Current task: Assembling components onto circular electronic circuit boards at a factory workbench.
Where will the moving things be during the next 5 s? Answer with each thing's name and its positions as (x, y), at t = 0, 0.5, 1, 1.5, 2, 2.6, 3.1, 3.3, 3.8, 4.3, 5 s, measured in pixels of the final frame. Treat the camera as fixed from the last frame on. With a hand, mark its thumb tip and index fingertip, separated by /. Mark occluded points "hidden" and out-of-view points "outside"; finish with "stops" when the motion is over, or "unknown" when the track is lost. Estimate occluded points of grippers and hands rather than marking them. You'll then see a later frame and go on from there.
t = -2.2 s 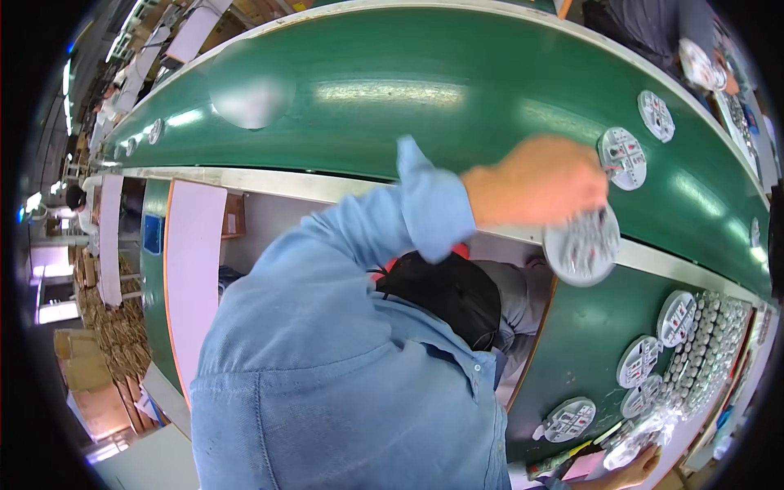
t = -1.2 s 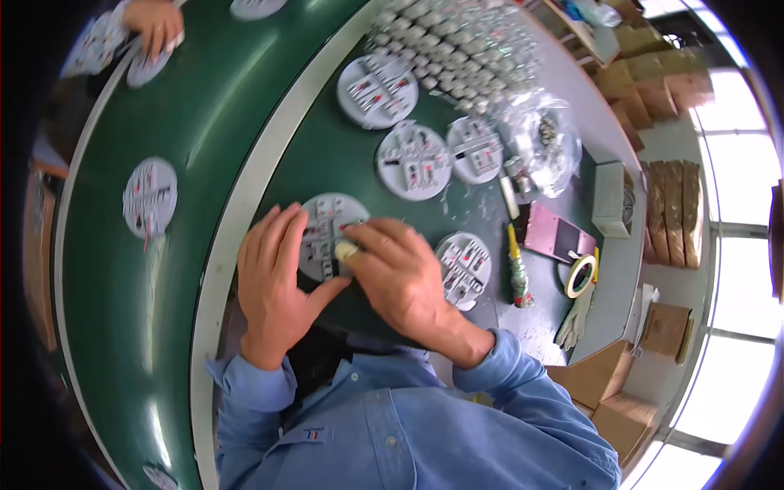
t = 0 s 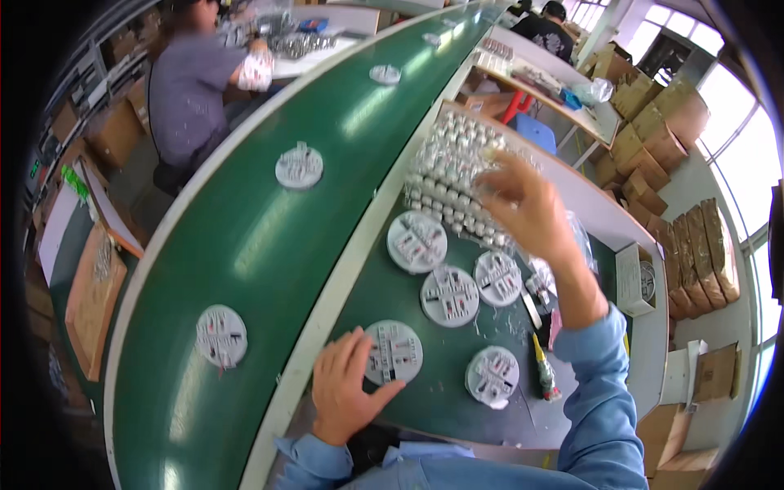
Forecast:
round grey plastic socket plate: (391, 353) (390, 350) (390, 350) (390, 350) (392, 343) (398, 344) (402, 339) (400, 335) (402, 329) (401, 308) (405, 318)
taped hand tool with yellow tip and red end: (544, 369) (544, 369) (544, 369) (544, 369) (544, 369) (544, 369) (544, 369) (551, 357) (529, 337) (417, 332) (446, 317)
small round component with red and green wires: hidden (427, 395) (425, 400) (436, 382) (398, 348) (417, 326) (394, 332) stops
left hand: (396, 376)/(366, 335) (416, 415)/(407, 397) (414, 413)/(405, 400) (389, 393)/(374, 358) (387, 377)/(367, 316) (402, 371)/(373, 313) (394, 369)/(376, 313) (391, 366)/(376, 311) (391, 361)/(377, 305) (396, 355)/(382, 300) (395, 350)/(384, 294)
right hand: (489, 193)/(492, 151) (432, 417)/(423, 399) (432, 416)/(425, 407) (436, 401)/(432, 393) (398, 366)/(397, 354) (400, 354)/(394, 346) (506, 357)/(516, 332) (547, 370)/(567, 350) (524, 358)/(529, 324) (395, 345)/(399, 319) (425, 328)/(431, 300)

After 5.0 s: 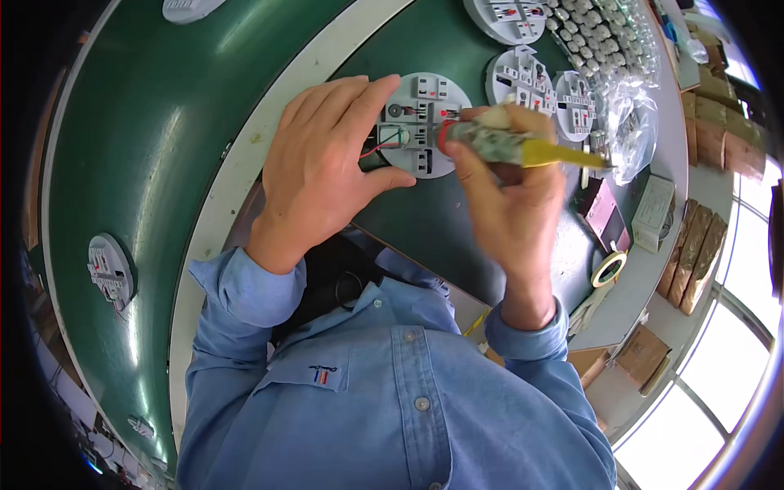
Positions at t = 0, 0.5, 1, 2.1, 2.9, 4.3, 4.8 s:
round grey plastic socket plate: (423, 125) (450, 119) (461, 111) (462, 102) (477, 75) (437, 87) (432, 85)
taped hand tool with yellow tip and red end: (512, 147) (576, 219) (557, 231) stops
left hand: (389, 173)/(396, 78) (430, 147)/(449, 91) (442, 123)/(457, 110) (403, 157)/(445, 65) (424, 72)/(414, 87) (394, 37)/(378, 105) (403, 39)/(383, 107)
right hand: (452, 149)/(479, 108) (556, 234)/(582, 221) (613, 184)/(621, 177) (608, 125)/(614, 118) (615, 123)/(618, 119) (621, 128)/(621, 125) (622, 131)/(622, 128)

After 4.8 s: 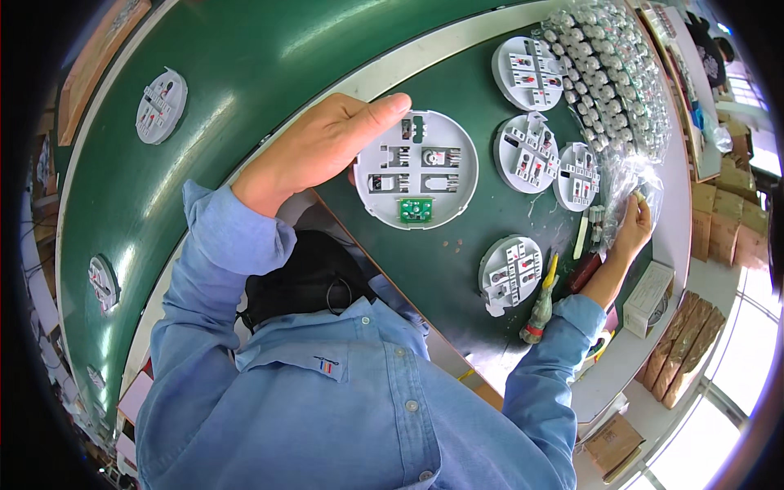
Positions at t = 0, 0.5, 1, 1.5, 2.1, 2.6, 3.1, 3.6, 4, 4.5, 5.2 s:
round grey plastic socket plate: (415, 170) outside (225, 38) stops
round grey plastic socket plate: (160, 105) (160, 105) (146, 131) (388, 158) (450, 168) (440, 169) (447, 167) (452, 164) (463, 161) (479, 150) (481, 150)
taped hand tool with yellow tip and red end: (541, 306) (541, 306) (541, 306) (541, 306) (541, 306) (541, 306) (541, 306) (541, 306) (541, 306) (541, 306) (601, 313)
small round component with red and green wires: hidden hidden hidden hidden hidden hidden (637, 78) (477, 174) (432, 168) (426, 165) (451, 130)
left hand: (405, 99)/(380, 165) (334, 1)/(310, 27) (148, 102)/(152, 94) (335, 99)/(326, 92) (421, 188)/(438, 120) (409, 208)/(425, 135) (419, 205)/(428, 137) (415, 199)/(447, 114) (424, 199)/(454, 105) (440, 184)/(471, 102) (445, 188)/(477, 105)
right hand: (630, 197)/(631, 193) (631, 196)/(634, 191) (622, 196)/(624, 194) (624, 235)/(630, 227) (454, 199)/(463, 185) (552, 168)/(563, 149) (645, 70)/(663, 77) (484, 179)/(506, 149) (444, 179)/(448, 152) (449, 179)/(448, 155) (564, 312)/(584, 304)

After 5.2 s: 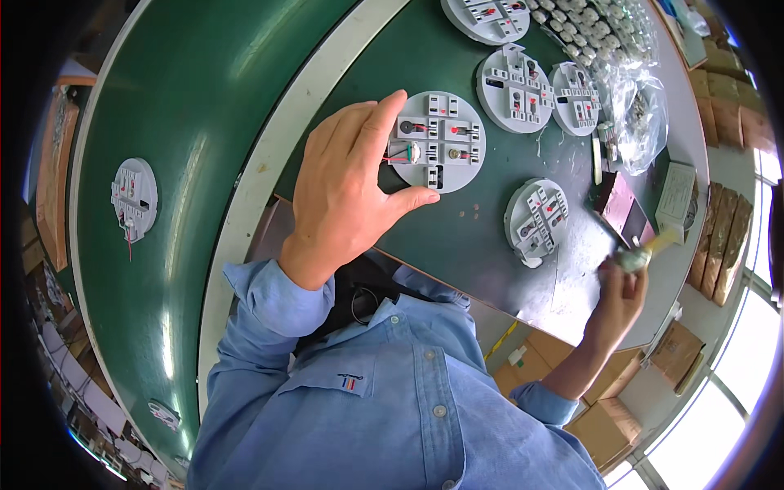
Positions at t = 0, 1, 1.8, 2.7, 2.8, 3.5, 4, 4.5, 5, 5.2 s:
round grey plastic socket plate: (436, 142) (428, 131) (438, 113) (450, 104) (451, 103) (442, 100) (440, 106) (433, 110) stops
taped hand tool with yellow tip and red end: (639, 255) (543, 165) (604, 191) (576, 221) stops
left hand: (419, 193)/(404, 97) (408, 180)/(397, 90) (426, 151)/(425, 80) (438, 140)/(454, 88) (432, 143)/(448, 85) (407, 57)/(408, 93) (409, 58)/(404, 104) (407, 61)/(401, 102) (400, 62)/(392, 110) (400, 64)/(391, 112)
right hand: (600, 263)/(620, 246) (474, 156)/(515, 122) (557, 197)/(589, 176) (622, 112)/(625, 104) (623, 117)/(627, 108) (630, 117)/(634, 112) stops

